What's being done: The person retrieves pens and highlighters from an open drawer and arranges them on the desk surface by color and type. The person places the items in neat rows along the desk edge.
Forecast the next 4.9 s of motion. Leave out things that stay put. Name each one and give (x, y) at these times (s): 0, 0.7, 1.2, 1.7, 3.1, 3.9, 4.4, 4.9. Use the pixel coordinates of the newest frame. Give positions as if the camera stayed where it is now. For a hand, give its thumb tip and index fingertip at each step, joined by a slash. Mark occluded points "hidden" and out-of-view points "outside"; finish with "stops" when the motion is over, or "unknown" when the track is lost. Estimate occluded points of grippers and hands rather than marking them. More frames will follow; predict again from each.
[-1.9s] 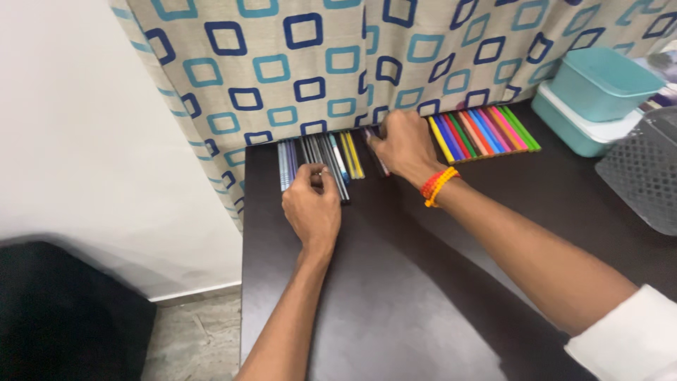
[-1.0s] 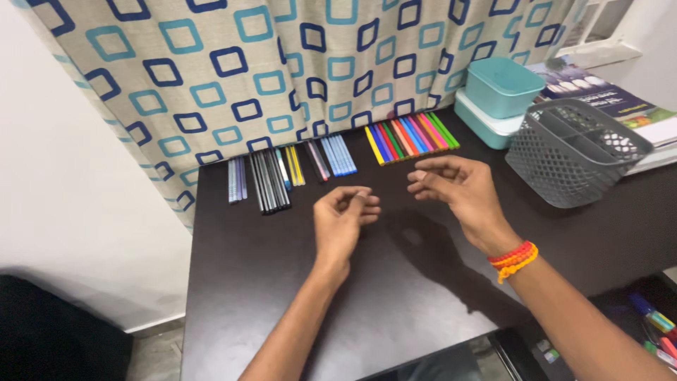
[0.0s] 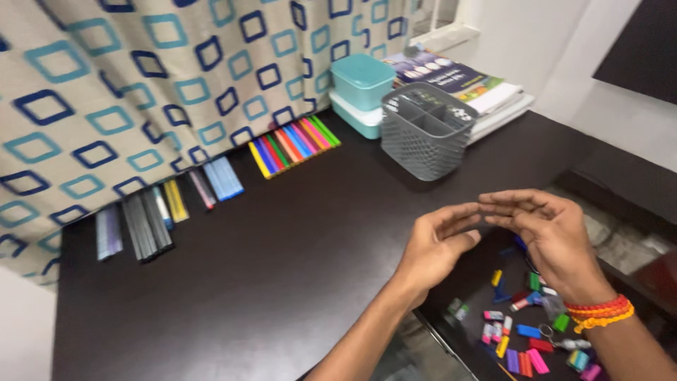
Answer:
light blue pen: hidden hidden hidden (526, 323) (565, 294) (530, 346) (532, 358) (530, 336)
left hand: (476, 238)/(475, 207) (528, 284)/(531, 274) (484, 301)/(486, 298) (482, 316)/(484, 301) (507, 326)/(511, 326) (490, 285)/(482, 286) (490, 285)/(481, 285) (516, 314)/(515, 313)
right hand: (512, 216)/(496, 197) (552, 306)/(539, 295) outside/(508, 348) (530, 340)/(530, 321) (560, 305)/(568, 305) (522, 350)/(532, 339) (525, 355)/(537, 355) (521, 332)/(523, 338)

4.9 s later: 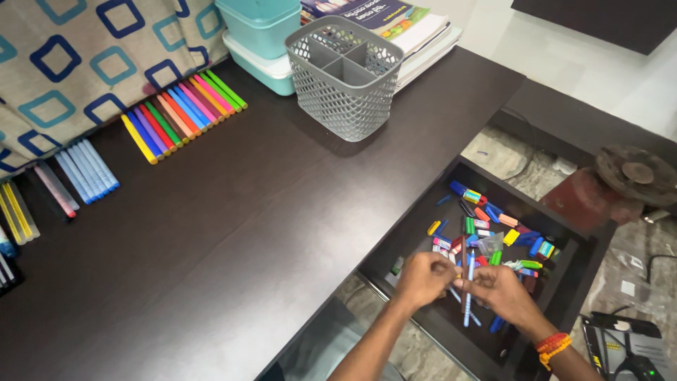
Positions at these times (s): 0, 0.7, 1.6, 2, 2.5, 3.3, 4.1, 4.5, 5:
light blue pen: (469, 288) (479, 269) (464, 252) (458, 234) (397, 196) (207, 194) (80, 208) stops
brown sketch pen: (463, 259) (470, 246) (469, 228) (471, 214) (411, 164) (206, 168) (108, 177) (102, 166) (92, 170)
left hand: (455, 271)/(454, 269) (487, 258)/(471, 253) (471, 232)/(467, 229) (474, 217)/(459, 222) (392, 203)/(395, 203) (215, 214)/(217, 206) (91, 218)/(90, 218) stops
right hand: (460, 286)/(462, 290) (474, 272)/(481, 275) (471, 259)/(475, 246) (474, 242)/(470, 230) (411, 191)/(411, 179) (222, 198)/(219, 181) (135, 201)/(137, 182) (129, 193)/(131, 181) (140, 204)/(128, 198)

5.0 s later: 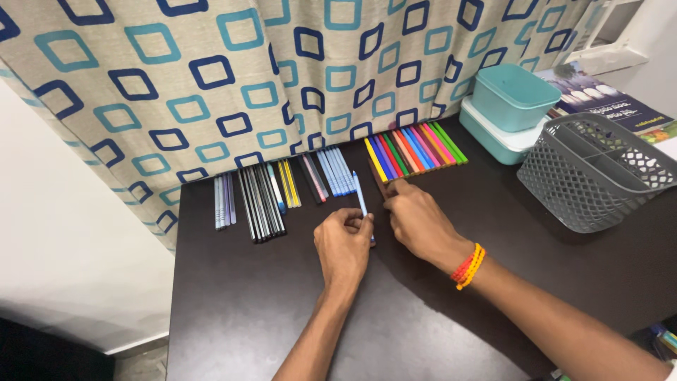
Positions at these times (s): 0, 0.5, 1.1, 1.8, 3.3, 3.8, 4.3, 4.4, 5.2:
light blue pen: (363, 206) (364, 206) (366, 201) (358, 189) (354, 167) stops
brown sketch pen: (379, 180) (373, 169) (370, 159) stops
left hand: (370, 214)/(362, 215) (370, 214)/(362, 215) (370, 211)/(364, 211) (363, 204)/(363, 206) (339, 198)/(340, 200) (339, 199)/(339, 199) (340, 198)/(340, 200) (340, 198)/(341, 200) (349, 202)/(347, 200)
right hand: (394, 214)/(387, 207) (391, 200)/(390, 196) (385, 186)/(385, 184) (368, 237)/(366, 221) (368, 193)/(366, 189) (365, 191)/(359, 185) (361, 191)/(360, 186) (362, 192)/(360, 186) (391, 209)/(391, 202)

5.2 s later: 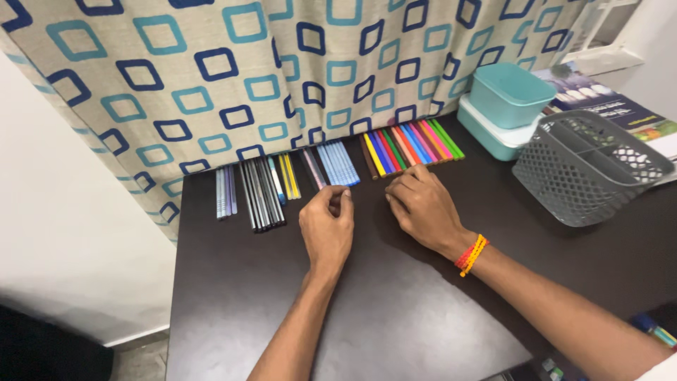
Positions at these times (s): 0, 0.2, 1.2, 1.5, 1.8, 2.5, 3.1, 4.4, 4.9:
left hand: (347, 192)/(345, 190) (362, 195)/(360, 193) (398, 201)/(388, 181) (397, 197)/(390, 183) (398, 196)/(386, 179) (497, 213)/(488, 206) outside outside outside
right hand: (388, 199)/(388, 192) (401, 205)/(401, 197) (468, 234)/(465, 224) (469, 235)/(466, 226) (470, 235)/(466, 227) (519, 243)/(512, 223) outside outside outside

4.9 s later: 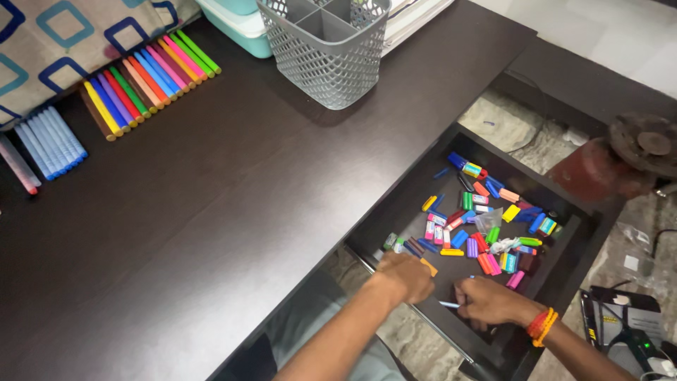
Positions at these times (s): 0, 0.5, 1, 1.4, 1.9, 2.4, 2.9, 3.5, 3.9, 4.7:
light blue pen: (457, 306) (486, 244) (443, 247) (444, 231) (461, 207) (416, 185) (316, 169) (172, 166) (57, 156) outside
left hand: (429, 286)/(414, 285) (398, 253)/(398, 247) (418, 247)/(415, 244) (437, 243)/(430, 237) (457, 228)/(451, 219) (417, 204)/(414, 191) (329, 187)/(327, 184) (206, 172)/(208, 171) (99, 166)/(117, 161) outside
right hand: (465, 311)/(468, 307) (486, 248)/(484, 244) (445, 250)/(444, 245) (450, 235)/(446, 228) (470, 215)/(468, 201) (437, 215)/(435, 192) (347, 214)/(341, 193) (224, 231)/(211, 208) (113, 215)/(97, 202) (10, 192)/outside

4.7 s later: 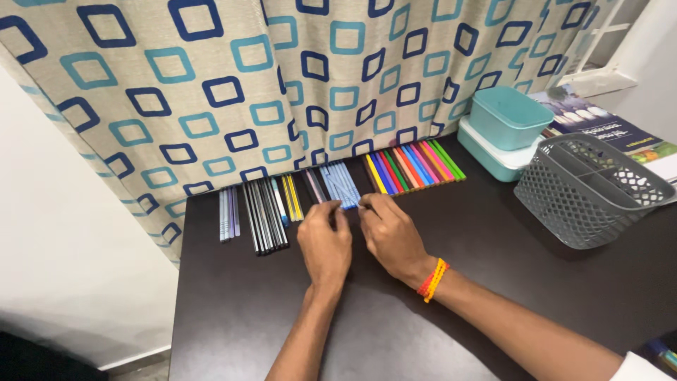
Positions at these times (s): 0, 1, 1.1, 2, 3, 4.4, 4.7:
left hand: (339, 209)/(338, 201) (315, 209)/(310, 204) (315, 208)/(311, 203) (315, 209)/(311, 204) (317, 209)/(312, 204) (398, 246)/(398, 236) (446, 268)/(444, 247)
right hand: (363, 220)/(362, 212) (337, 210)/(339, 209) (343, 202)/(341, 197) (333, 216)/(328, 206) (333, 215)/(331, 203) (409, 257)/(403, 244) (452, 272)/(444, 254)

